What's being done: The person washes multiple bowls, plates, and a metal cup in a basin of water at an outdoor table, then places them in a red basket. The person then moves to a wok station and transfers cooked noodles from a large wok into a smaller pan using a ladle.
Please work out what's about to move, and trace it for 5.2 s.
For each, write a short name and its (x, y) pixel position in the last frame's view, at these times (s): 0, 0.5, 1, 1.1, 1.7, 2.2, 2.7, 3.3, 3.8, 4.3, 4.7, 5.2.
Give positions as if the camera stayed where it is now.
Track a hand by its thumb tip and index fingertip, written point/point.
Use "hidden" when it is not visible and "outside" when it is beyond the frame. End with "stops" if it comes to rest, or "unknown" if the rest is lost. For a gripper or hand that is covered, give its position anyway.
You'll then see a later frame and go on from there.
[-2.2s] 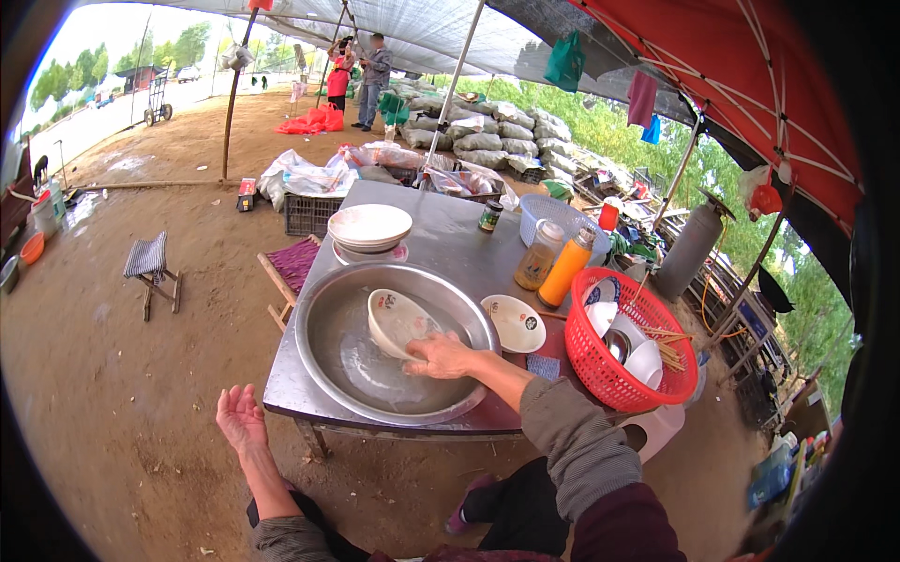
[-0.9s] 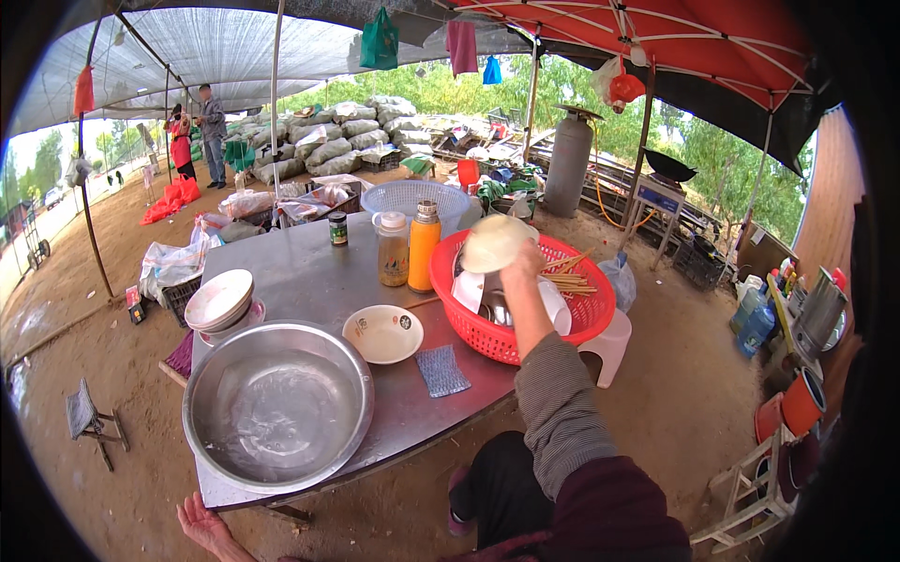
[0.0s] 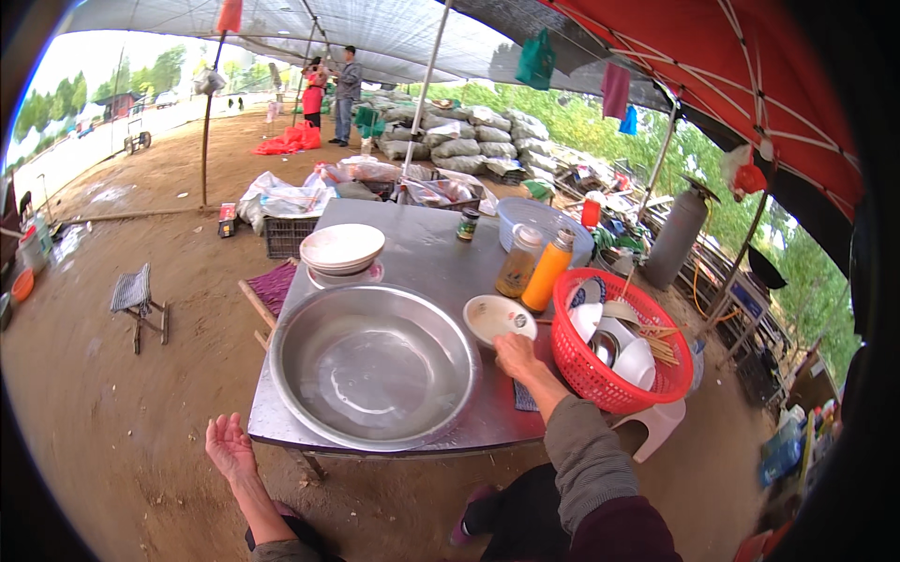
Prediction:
cream ceramic bowl: (499, 320) (374, 344) (386, 339) (382, 339) (392, 334) (597, 268) (595, 294) stops
white plate: (342, 244) (342, 244) (342, 244) (342, 244) (342, 244) (342, 244) (342, 244) (342, 244) (347, 247) (368, 228) (370, 348) (386, 355)
right hand: (502, 352)/(501, 349) (395, 372)/(389, 362) (385, 381)/(397, 368) (388, 379)/(401, 369) (397, 330)/(402, 334) (628, 265)/(623, 262) (642, 295)/(648, 298) (370, 264)/(362, 250) (371, 262)/(370, 261) (389, 251)/(385, 239) (422, 355)/(428, 348) (401, 403)/(411, 394)

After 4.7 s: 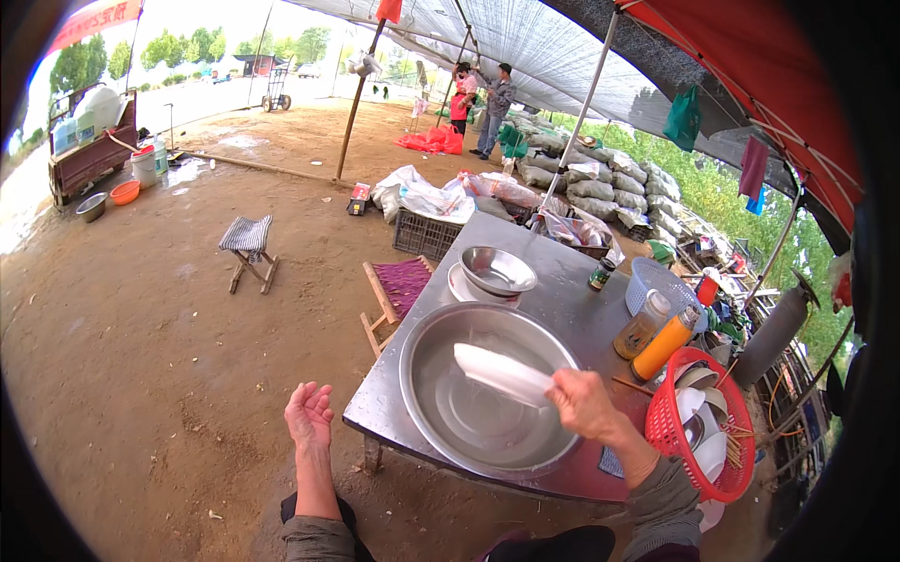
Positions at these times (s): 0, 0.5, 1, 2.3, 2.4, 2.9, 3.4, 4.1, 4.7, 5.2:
white plate: (503, 374) (504, 383) (501, 385) (509, 363) (537, 356) (739, 394) (715, 403) (697, 394) stops
wide steel bowl: (498, 270) (498, 270) (498, 270) (498, 270) (498, 270) (498, 270) (498, 270) (498, 270) (498, 270) (513, 258)
right hand: (550, 395)/(559, 389) (503, 431)/(514, 425) (471, 398)/(479, 364) (512, 342)/(518, 347) (564, 325)/(561, 331) (760, 392)/(760, 391) (736, 417)/(731, 423) (710, 380)/(715, 385) (547, 303)/(547, 290) (529, 293)/(529, 296)

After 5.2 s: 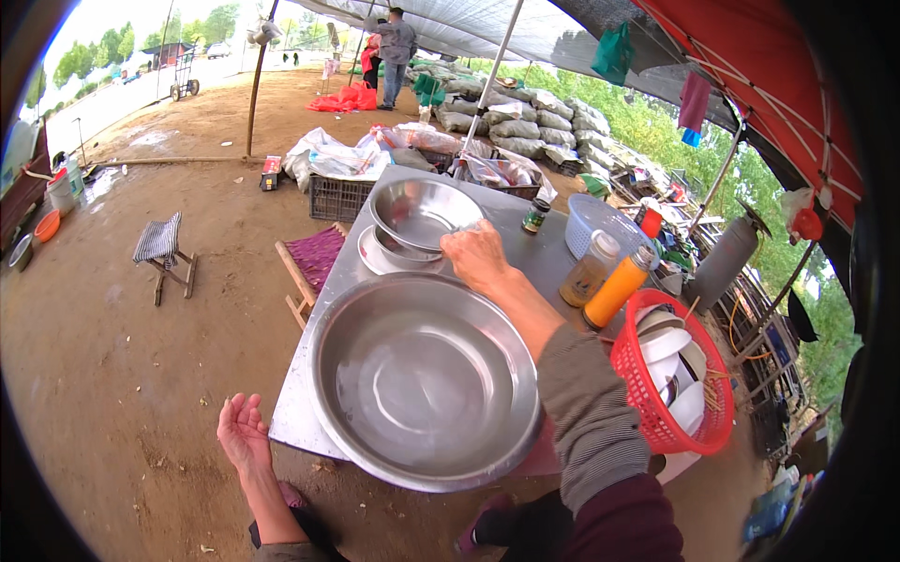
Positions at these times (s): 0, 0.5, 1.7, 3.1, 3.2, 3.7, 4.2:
wide steel bowl: (426, 215) (404, 362) (410, 348) (713, 404) stops
small steel bowl: (406, 249) (406, 249) (406, 249) (406, 249) (406, 249) (405, 237) (410, 228)
right hand: (453, 253)/(452, 257) (437, 404)/(454, 398) (445, 401)/(435, 392) (703, 330)/(690, 323) (671, 292)/(658, 291) (408, 268)/(413, 255) (436, 241)/(436, 239)

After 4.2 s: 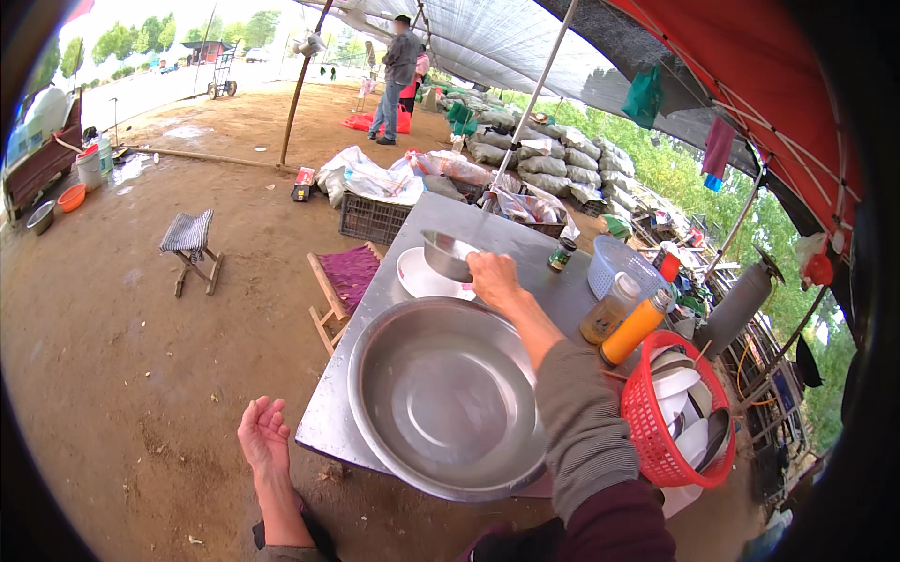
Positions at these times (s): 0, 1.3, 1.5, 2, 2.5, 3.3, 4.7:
small steel bowl: (451, 256) (468, 364) (466, 370) (486, 343) (719, 366) (714, 443) (714, 443)
white plate with pink flowers: (432, 275) (432, 275) (432, 275) (432, 275) (432, 275) (432, 275) (441, 234)
right hand: (474, 271)/(474, 269) (465, 403)/(474, 398) (465, 406)/(473, 392) (529, 329)/(515, 333) (730, 382)/(731, 366) (674, 331)/(664, 334) (450, 278)/(455, 273)

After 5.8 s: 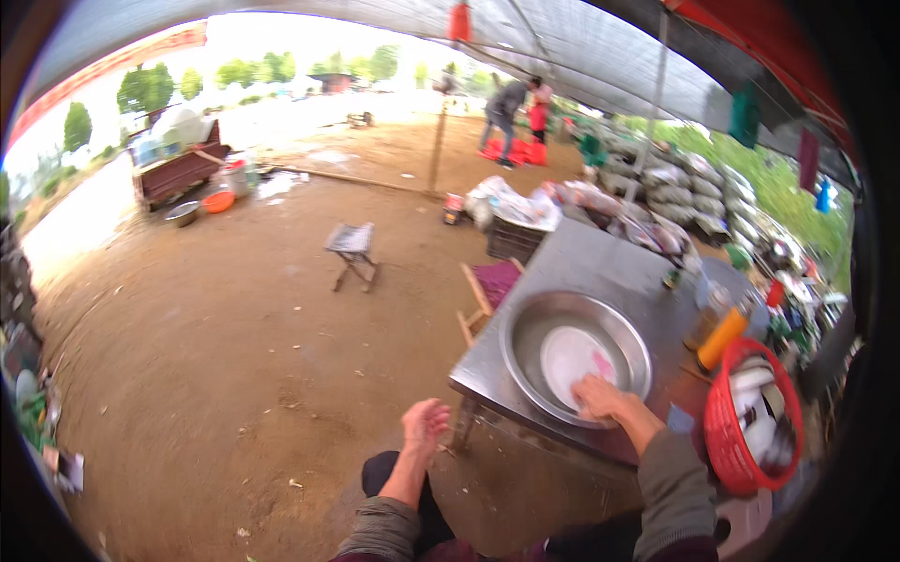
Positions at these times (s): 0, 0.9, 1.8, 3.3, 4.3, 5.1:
white plate with pink flowers: (578, 365) (578, 351) (583, 359) (787, 402) (766, 392) (766, 392)
blue dishcloth: (679, 419) (679, 419) (679, 419) (679, 419) (678, 418) (658, 370)
left hand: (428, 399)/(434, 400) (417, 397)/(425, 402) (420, 392)/(429, 396) (402, 396)/(407, 400) (398, 400)/(404, 407) (416, 401)/(424, 405)
right hand: (580, 415)/(580, 400) (572, 382)/(577, 384) (556, 391)/(560, 373) (793, 398)/(797, 397) (664, 421)/(671, 424) (642, 384)/(659, 371)

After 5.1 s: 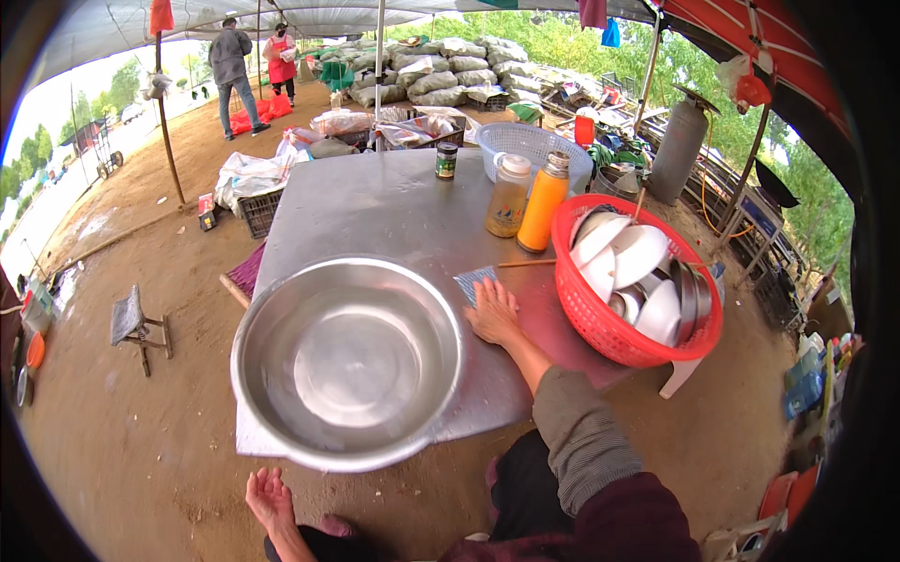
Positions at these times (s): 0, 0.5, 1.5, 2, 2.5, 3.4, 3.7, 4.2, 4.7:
blue dishcloth: (477, 284) (347, 244) (337, 327) (349, 362) (361, 324) (359, 336) (365, 339) (429, 289) (548, 254)
left hand: (248, 474)/(259, 472) (256, 487)/(264, 479) (194, 508)/(202, 508) (218, 517)/(228, 515) (217, 494)/(227, 493) (227, 492)/(235, 491) (228, 491)/(236, 491) (248, 478)/(256, 478) (233, 490)/(242, 493)
right hand: (466, 310)/(479, 283) (361, 265)/(347, 245) (333, 325)/(326, 307) (349, 358)/(358, 349) (349, 312)/(351, 306) (357, 300)/(359, 318) (369, 296)/(367, 316) (444, 250)/(417, 261) (555, 239)/(548, 227)

